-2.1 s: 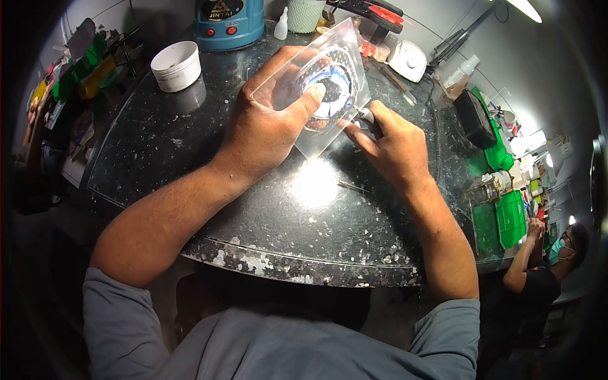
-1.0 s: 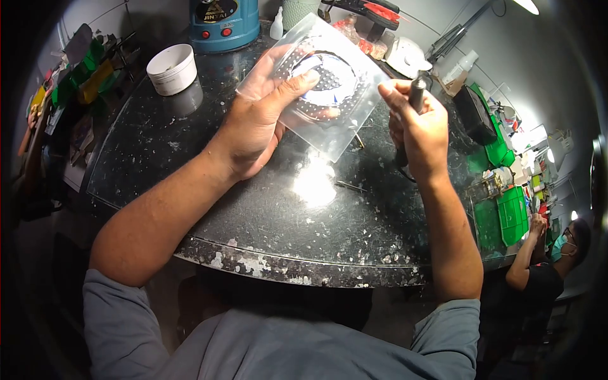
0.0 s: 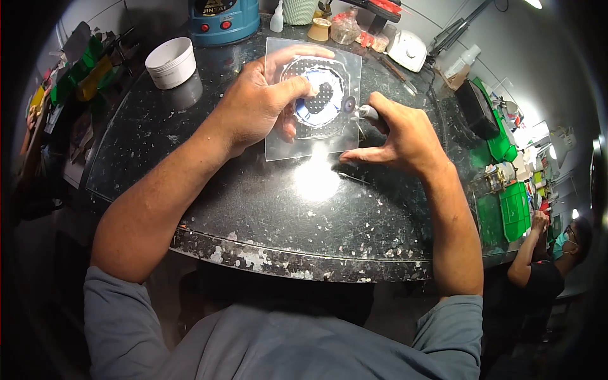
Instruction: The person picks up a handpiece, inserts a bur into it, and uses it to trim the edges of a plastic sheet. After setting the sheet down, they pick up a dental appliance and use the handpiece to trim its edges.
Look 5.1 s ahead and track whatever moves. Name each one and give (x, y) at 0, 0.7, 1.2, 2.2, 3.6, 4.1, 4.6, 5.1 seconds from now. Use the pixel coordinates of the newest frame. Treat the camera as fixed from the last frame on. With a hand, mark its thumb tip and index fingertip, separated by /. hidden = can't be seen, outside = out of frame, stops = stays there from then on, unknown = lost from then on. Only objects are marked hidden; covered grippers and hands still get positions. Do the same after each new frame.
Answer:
clear square plastic sheet: (313, 98) (312, 100) (310, 101) (310, 102) (304, 89) stops
blue and white dental appliance: (318, 97) (317, 100) (317, 101) (315, 102) (312, 86) stops
rotary handpiece with cutting disc: (376, 118) (373, 119) (371, 119) (369, 121) (366, 117) (365, 118) stops
left hand: (311, 87)/(329, 59) (314, 89)/(332, 59) (310, 91)/(331, 62) (308, 92)/(328, 65) (305, 71)/(318, 51) stops
right hand: (347, 158)/(374, 113) (345, 159)/(369, 114) (343, 159)/(370, 115) (342, 160)/(368, 117) (346, 133)/(366, 112) (344, 134)/(364, 113) stops

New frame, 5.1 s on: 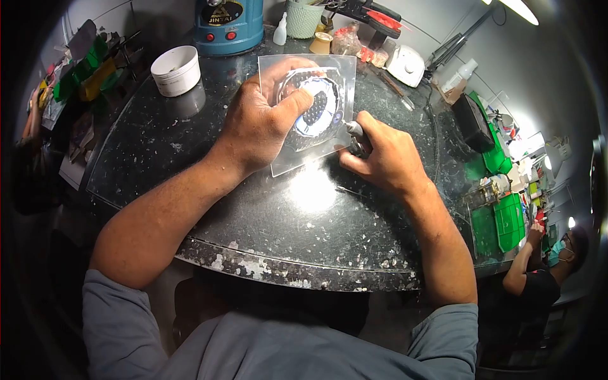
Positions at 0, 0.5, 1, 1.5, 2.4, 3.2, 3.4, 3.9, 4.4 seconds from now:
clear square plastic sheet: (307, 109) (313, 105) (376, 86) (397, 91) (382, 98) stops
blue and white dental appliance: (314, 106) (305, 123) (298, 136) (298, 136) (298, 136) (345, 115) (331, 117) stops
rotary handpiece with cutting disc: (360, 136) (372, 137) (413, 111) (426, 110) (410, 106) (375, 160) (367, 140) (381, 117) (380, 120)
left hand: (308, 92)/(320, 70) (292, 77)/(295, 97) unknown
right hand: (341, 150)/(360, 131) (360, 132)/(359, 110) (404, 105)/(412, 105) (413, 107)/(420, 106) (395, 107)/(406, 94) (363, 142)/(363, 124) (353, 146)/(366, 114) (351, 127)/(380, 120) (353, 130)/(379, 124)

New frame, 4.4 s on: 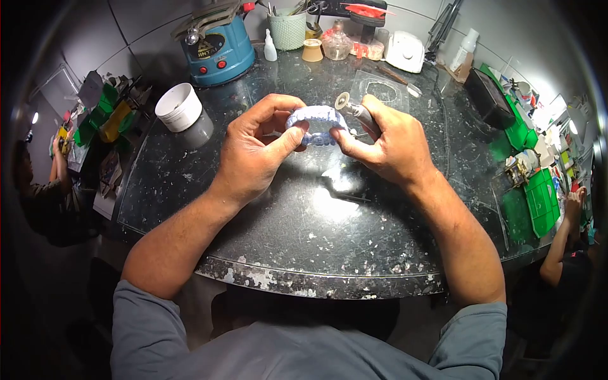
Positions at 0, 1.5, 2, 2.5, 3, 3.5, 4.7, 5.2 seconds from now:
rotary handpiece with cutting disc: (366, 118) (365, 124) (363, 125) (362, 126) (361, 127) (360, 129) (371, 119) (365, 123)

